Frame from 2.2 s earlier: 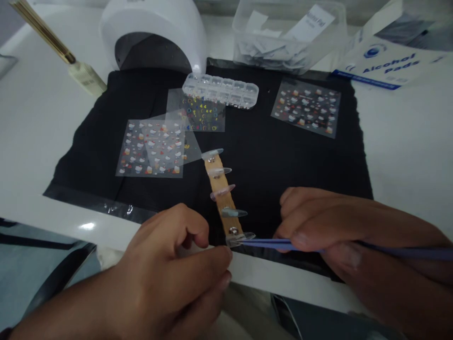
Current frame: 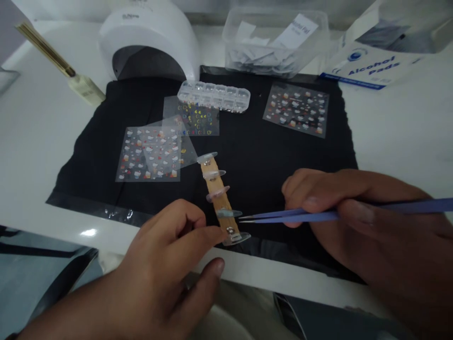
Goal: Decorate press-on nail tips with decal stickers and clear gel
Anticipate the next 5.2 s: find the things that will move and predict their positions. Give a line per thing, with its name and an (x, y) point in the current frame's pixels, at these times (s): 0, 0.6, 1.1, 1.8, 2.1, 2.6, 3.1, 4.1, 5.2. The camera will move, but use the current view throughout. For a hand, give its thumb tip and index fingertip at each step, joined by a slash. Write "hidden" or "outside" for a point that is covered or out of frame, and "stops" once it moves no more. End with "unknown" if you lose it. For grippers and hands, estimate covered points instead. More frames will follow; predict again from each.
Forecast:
purple tweezers: (350, 212) (381, 208) (388, 208) hidden hidden outside outside hidden hidden
wooden holder strip with nail tips: (219, 198) (220, 198) (221, 199) (222, 200) (223, 198) (228, 199) (225, 198) (246, 170) (246, 170)
clear sheet of neon heart decals: (192, 116) (192, 116) (192, 116) (192, 116) (192, 116) (192, 116) (192, 116) (192, 116) (224, 88)
left hand: (208, 254)/(229, 236) (210, 262)/(231, 247) (210, 273)/(231, 264) (227, 241)/(226, 233) (225, 242)/(226, 236) (189, 249)/(186, 240) (194, 166)/(221, 154) (178, 107)/(187, 73) (206, 70)/(172, 103)
right hand: (346, 194)/(312, 209) (361, 192)/(323, 202) (367, 192)/(322, 204) (382, 193)/(327, 197) (391, 193)/(335, 196) (410, 134)/(372, 155) outside/(383, 127) unknown

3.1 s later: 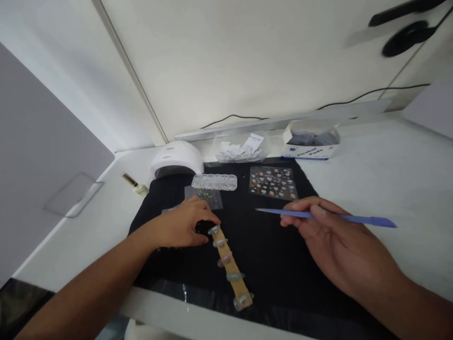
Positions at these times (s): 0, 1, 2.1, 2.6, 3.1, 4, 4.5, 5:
purple tweezers: (326, 216) (358, 209) (288, 235) (276, 235) (278, 235) (254, 246) (258, 246) (262, 243)
wooden holder strip with nail tips: (229, 264) (233, 239) stops
clear sheet of neon heart decals: (204, 197) (204, 197) (206, 196) (220, 220) (226, 230) (212, 221) stops
left hand: (202, 237)/(220, 225) (188, 194)/(192, 175) (197, 202)/(185, 207) (213, 232)/(202, 221) (210, 239)/(209, 211) (206, 229)/(207, 211) (204, 232)/(203, 209) (204, 225)/(201, 204)
right hand: (307, 201)/(293, 209) (324, 188)/(322, 194) (291, 239)/(262, 236) (275, 236)/(242, 229) (276, 243)/(241, 234) (273, 261)/(234, 245) (273, 260)/(234, 242) (275, 255)/(238, 241)

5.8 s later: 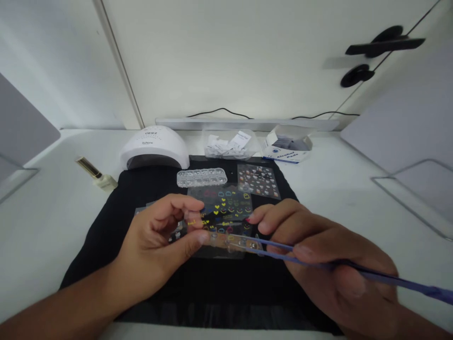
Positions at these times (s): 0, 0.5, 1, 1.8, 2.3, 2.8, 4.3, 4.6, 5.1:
purple tweezers: (334, 264) (333, 273) (297, 264) (320, 264) (323, 283) (332, 279) (356, 272) (357, 273) (354, 276)
clear sheet of neon heart decals: (219, 219) (218, 221) (225, 222) (231, 225) (238, 228) (236, 232) (236, 235) (234, 235) (231, 229)
left hand: (207, 232)/(203, 208) (208, 234)/(202, 210) (215, 245)/(214, 216) (217, 242)/(222, 230) (218, 243)/(226, 232) (213, 242)/(221, 222) (205, 239)/(214, 222) (203, 237)/(212, 221) (201, 235)/(211, 220)
right hand: (348, 275)/(293, 259) (351, 296)/(289, 272) (317, 277)/(273, 258) (345, 279)/(293, 262) (357, 313)/(291, 285) (398, 309)/(320, 290) (379, 271)/(328, 277) (379, 276)/(326, 277) (371, 289)/(312, 285)

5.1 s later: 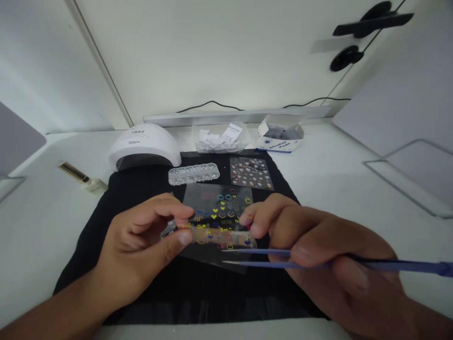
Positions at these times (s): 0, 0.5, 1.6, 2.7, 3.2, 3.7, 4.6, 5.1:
purple tweezers: (338, 262) (322, 276) (315, 286) (325, 272) (309, 260) (299, 259) (300, 244) (307, 240)
clear sheet of neon heart decals: (217, 223) (211, 227) (205, 226) (210, 231) (212, 227) (213, 225) (223, 222) (225, 224)
left hand: (190, 231)/(197, 215) (198, 236)/(198, 217) (201, 239)/(204, 215) (202, 246)/(210, 222) (201, 244)/(197, 205) (201, 236)/(204, 209) (205, 240)/(199, 208) (203, 234)/(200, 211)
right hand: (357, 274)/(295, 274) (319, 295)/(262, 288) (324, 304)/(263, 296) (336, 287)/(275, 276) (329, 276)/(277, 263) (315, 273)/(268, 260) (313, 239)/(275, 239) (320, 236)/(280, 235)

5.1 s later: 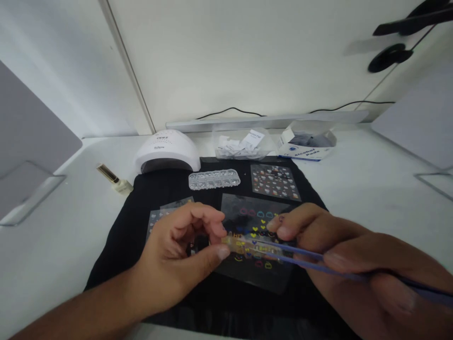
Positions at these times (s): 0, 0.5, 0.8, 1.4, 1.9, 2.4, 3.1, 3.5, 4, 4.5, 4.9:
purple tweezers: (357, 271) (359, 275) (356, 274) (341, 279) (340, 282) (341, 281) (340, 285) (344, 290) (346, 272) (369, 211) (362, 209)
clear sheet of neon heart decals: (255, 240) (250, 237) (249, 236) (254, 241) (255, 237) (255, 239) (256, 246) (255, 246) (258, 247) (272, 216) (272, 217)
left hand: (228, 247)/(227, 223) (223, 241)/(222, 221) (223, 243)/(225, 226) (230, 250)/(238, 227) (226, 241)/(236, 232) (228, 242)/(236, 240) (231, 258)/(244, 237) (229, 253)/(245, 246) (233, 260)/(240, 228) (200, 211)/(193, 190) (203, 218)/(201, 191)
right hand: (373, 268)/(323, 260) (376, 273)/(327, 269) (381, 285)/(331, 276) (352, 285)/(307, 277) (336, 284)/(298, 272) (348, 288)/(308, 275) (353, 290)/(313, 282) (349, 293)/(305, 280) (371, 271)/(325, 268) (368, 194)/(344, 199) (357, 192)/(342, 199)

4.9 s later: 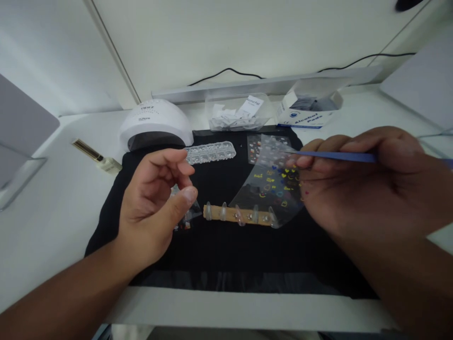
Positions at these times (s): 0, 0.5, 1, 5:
purple tweezers: (386, 159) (369, 216) (363, 233) hidden
clear sheet of neon heart decals: (273, 181) (259, 212) (257, 220) (249, 208)
left hand: (196, 186)/(192, 155) (226, 234)/(225, 163) (238, 239)/(254, 196) (226, 221)/(240, 217)
right hand: (383, 138)/(361, 150) (386, 207)/(330, 214) unknown

